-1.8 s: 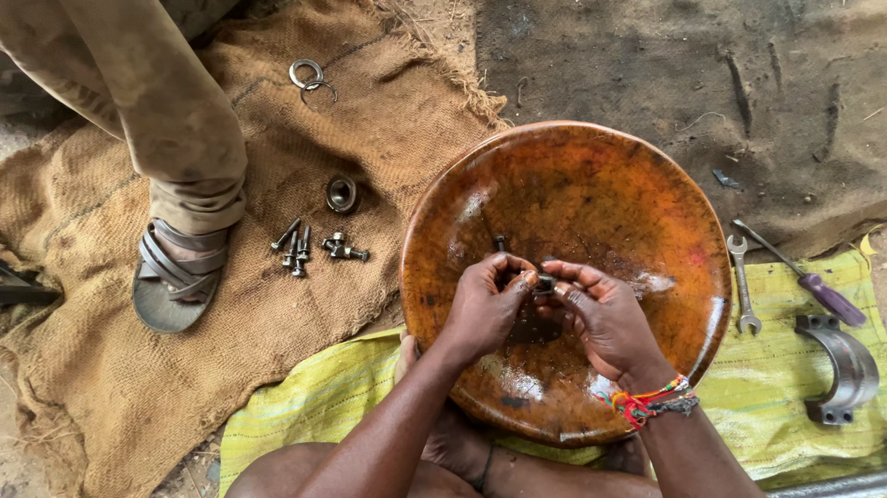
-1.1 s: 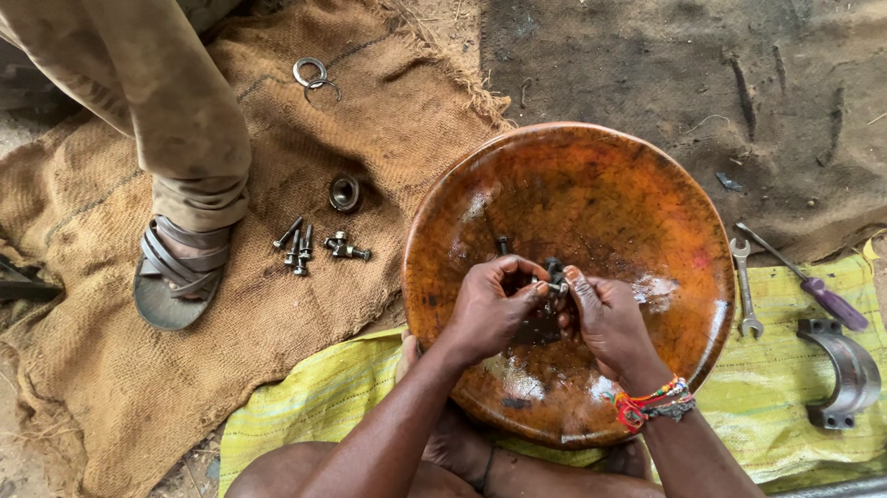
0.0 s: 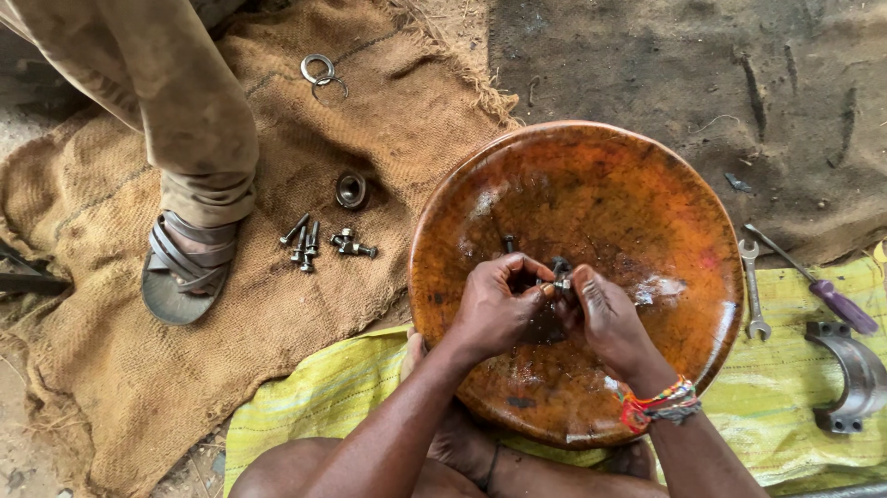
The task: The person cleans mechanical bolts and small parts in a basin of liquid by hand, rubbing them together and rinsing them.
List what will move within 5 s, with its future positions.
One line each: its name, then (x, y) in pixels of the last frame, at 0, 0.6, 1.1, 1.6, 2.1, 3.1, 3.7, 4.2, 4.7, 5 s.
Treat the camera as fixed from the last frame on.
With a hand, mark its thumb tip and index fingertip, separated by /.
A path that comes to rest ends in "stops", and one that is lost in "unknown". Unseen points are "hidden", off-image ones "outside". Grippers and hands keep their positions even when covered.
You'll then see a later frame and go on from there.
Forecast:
short steel bolt with nut: (559, 284) (550, 291) (551, 291) (556, 290) (557, 289) (514, 266) (527, 275) (534, 275) (458, 255) (415, 244)
small dark cleaning rag: (560, 267) (560, 267) (560, 267) (560, 267) (560, 267) (560, 267) (546, 280) (549, 279) (543, 281) (563, 283)
left hand: (548, 287)/(549, 283) (546, 294)/(551, 284) (537, 298)/(543, 285) (547, 299)/(552, 288) (551, 296)/(553, 286) (504, 262)/(507, 265) (521, 277)/(525, 281) (530, 280)/(528, 278) (531, 279)/(529, 280) (477, 245)/(488, 249)
right hand: (577, 275)/(561, 309) (572, 287)/(568, 320) (573, 274)/(566, 313) (576, 285)/(570, 308) (579, 280)/(571, 313) (521, 326)/(517, 313) (564, 286)/(546, 275) (561, 285)/(552, 280) (563, 282)/(555, 276) (583, 281)/(580, 274)

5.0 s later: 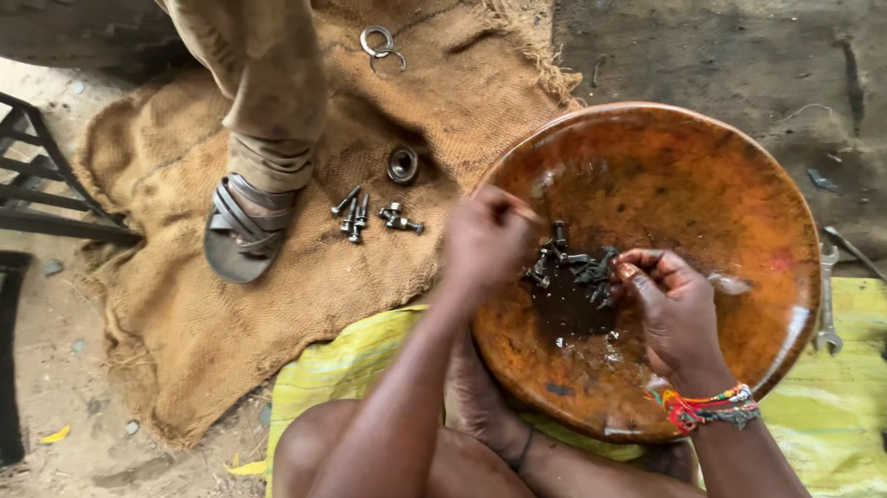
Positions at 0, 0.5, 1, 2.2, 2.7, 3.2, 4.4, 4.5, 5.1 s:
short steel bolt with nut: (449, 220) (380, 196) stops
short steel bolt: hidden hidden hidden (603, 307) (593, 293) (583, 280) (574, 260) (579, 269) (582, 271)
small dark cleaning rag: (601, 271) (595, 265) (595, 266) (612, 281) (587, 273) hidden (609, 259) (608, 273) (610, 287)
left hand: (513, 225)/(524, 230) (498, 231)/(503, 231) (533, 280)/(541, 270) (583, 322)/(611, 260) (544, 279)/(563, 230) (576, 281)/(592, 268) (572, 263)/(573, 243) (589, 272)/(596, 258) (589, 270)/(600, 259)
right hand: (623, 271)/(621, 262) (577, 298)/(584, 274) (571, 316)/(569, 278) (607, 278)/(601, 269) (588, 281)/(586, 266) (589, 307)/(581, 288) (604, 278)/(604, 259) (602, 271)/(601, 259) (600, 276)/(587, 278)

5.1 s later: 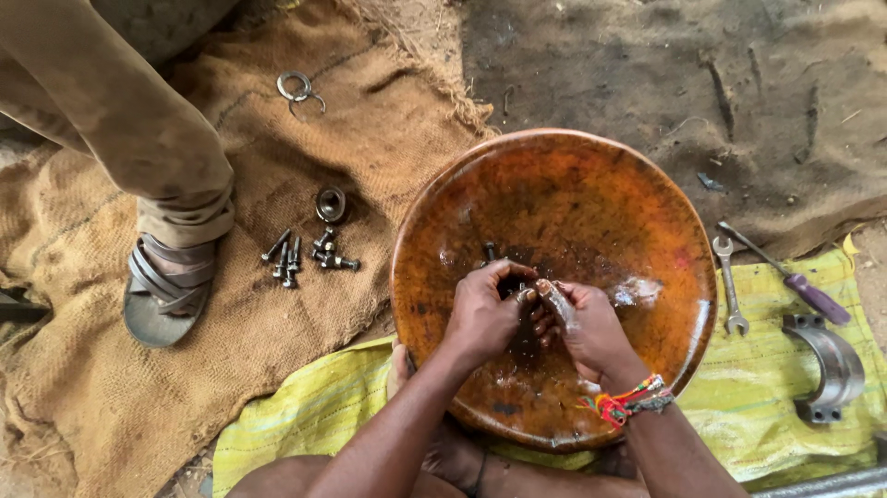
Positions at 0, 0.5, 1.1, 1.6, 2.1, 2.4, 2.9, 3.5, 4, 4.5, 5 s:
short steel bolt: (524, 293) (520, 282) (513, 311) (514, 311) (516, 314) (514, 318) (491, 296) (506, 306) (510, 302) (509, 299) (480, 284)
steel hex nut: hidden (529, 287) (526, 307) (525, 309) (527, 313) (524, 317) hidden hidden hidden hidden hidden
small dark cleaning rag: (545, 307) (548, 291) hidden hidden hidden hidden (549, 313) (521, 304) (529, 301) stops
left hand: (529, 292)/(537, 280) (505, 267)/(516, 267) (510, 321)/(513, 315) (508, 316)/(511, 307) (508, 321)/(511, 316) (510, 321)/(510, 317) (499, 307)/(496, 292) (505, 311)/(508, 302) (507, 313)/(503, 296) (503, 309)/(501, 304) (478, 292)/(474, 287)
right hand: (541, 296)/(531, 298) (537, 313)/(530, 284) (534, 298)/(524, 302) (542, 300)/(533, 298) (536, 301)/(526, 298) (525, 314)/(520, 306) (549, 317)/(548, 298) (520, 313)/(514, 305) (525, 307)/(522, 297) (521, 311)/(515, 301) (525, 316)/(538, 290)

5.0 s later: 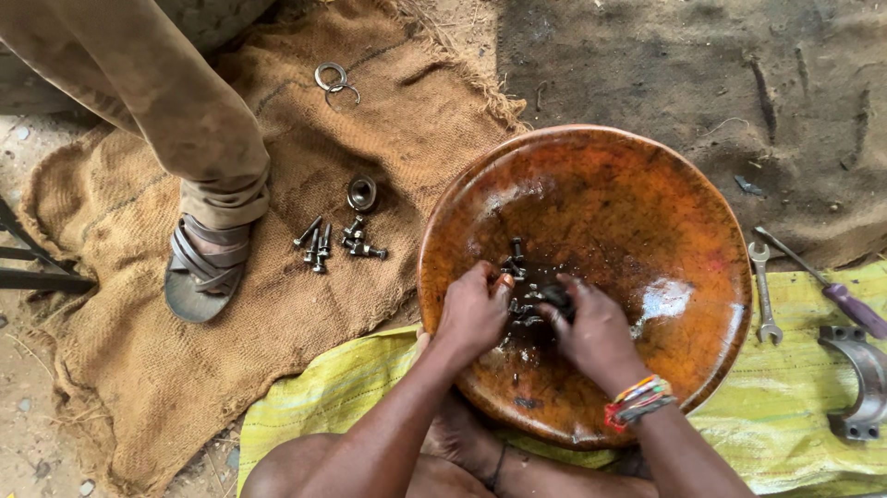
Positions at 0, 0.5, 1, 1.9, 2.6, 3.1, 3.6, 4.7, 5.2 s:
short steel bolt: (504, 277) (531, 298) (509, 282) (504, 260) (519, 277) (541, 289) (541, 288) (533, 296) (542, 306)
small dark cleaning rag: (554, 297) (551, 294) (559, 288) (574, 269) stops
left hand: (502, 284)/(498, 279) (516, 315)/(531, 295) (499, 295)/(509, 305) (499, 263)/(488, 258) (513, 285)/(512, 278) (527, 297)/(530, 304) (531, 292)/(530, 300) (523, 287)/(523, 289) (527, 318)/(534, 314)
right hand: (547, 310)/(561, 286) (545, 302)/(540, 296) (557, 302)/(556, 280) (577, 307)/(565, 292) (565, 294)/(559, 279) (566, 298)/(562, 278) (562, 299)/(557, 281) (552, 303)/(546, 286) (551, 292)/(552, 314)

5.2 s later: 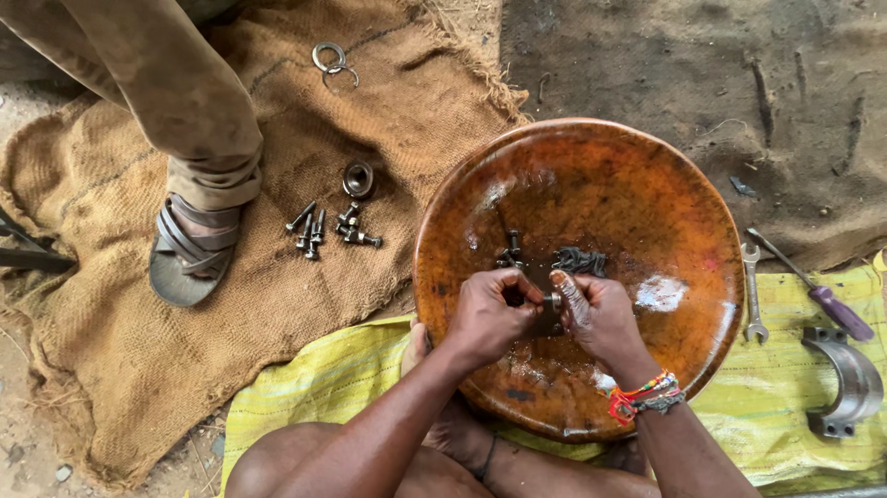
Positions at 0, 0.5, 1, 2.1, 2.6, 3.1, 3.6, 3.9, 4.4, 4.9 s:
short steel bolt: (546, 299) (531, 290) (533, 295) (534, 303) (537, 309) (533, 302) (535, 295) (536, 292) (522, 272) (525, 285)
steel hex nut: (556, 300) (541, 289) (543, 292) (543, 300) (547, 308) (545, 301) (543, 294) (541, 290) (531, 272) hidden
small dark cleaning rag: (579, 261) (579, 261) (579, 261) (579, 261) (579, 261) (579, 261) (579, 261) (579, 261) (556, 278) (548, 281)
left hand: (530, 310)/(537, 306) (510, 304)/(524, 291) (518, 306)/(531, 293) (528, 307)/(539, 282) (524, 314)/(539, 288) (530, 309)/(537, 283) (536, 301)/(542, 313) (520, 300)/(527, 296) (504, 287)/(519, 270) (517, 300)/(530, 284)
right hand: (554, 285)/(554, 307) (561, 282)/(552, 314) (565, 278)/(552, 309) (548, 294)/(547, 317) (556, 292)/(555, 312) (546, 295)/(537, 309) (557, 290)/(551, 293) (553, 288)/(536, 303) (564, 310)/(547, 281) (550, 301)/(538, 290)

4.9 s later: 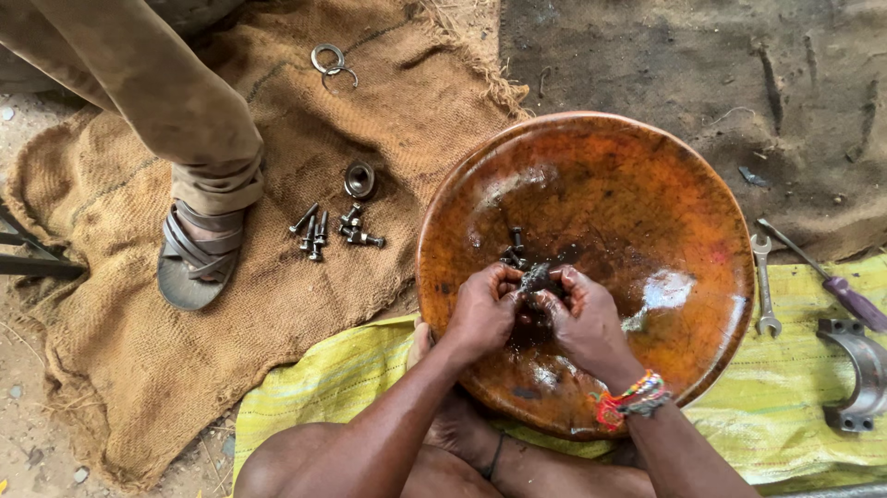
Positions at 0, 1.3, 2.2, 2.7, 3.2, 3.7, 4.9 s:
short steel bolt: (524, 285) hidden (540, 308) (542, 291) (540, 284) stops
small dark cleaning rag: (543, 281) (561, 279) (566, 280) (576, 275) hidden hidden hidden
left hand: (516, 300)/(529, 284) (520, 275)/(521, 307) (522, 308)/(526, 309) (521, 275)/(523, 294) (526, 277)/(522, 303) (524, 280)/(524, 303) (523, 270)/(523, 292)
right hand: (549, 301)/(537, 289) (543, 288)/(537, 291) (553, 308)/(546, 303) (554, 286)/(539, 294) (549, 294)/(547, 284) (569, 279)/(553, 284) (559, 283)/(550, 271)

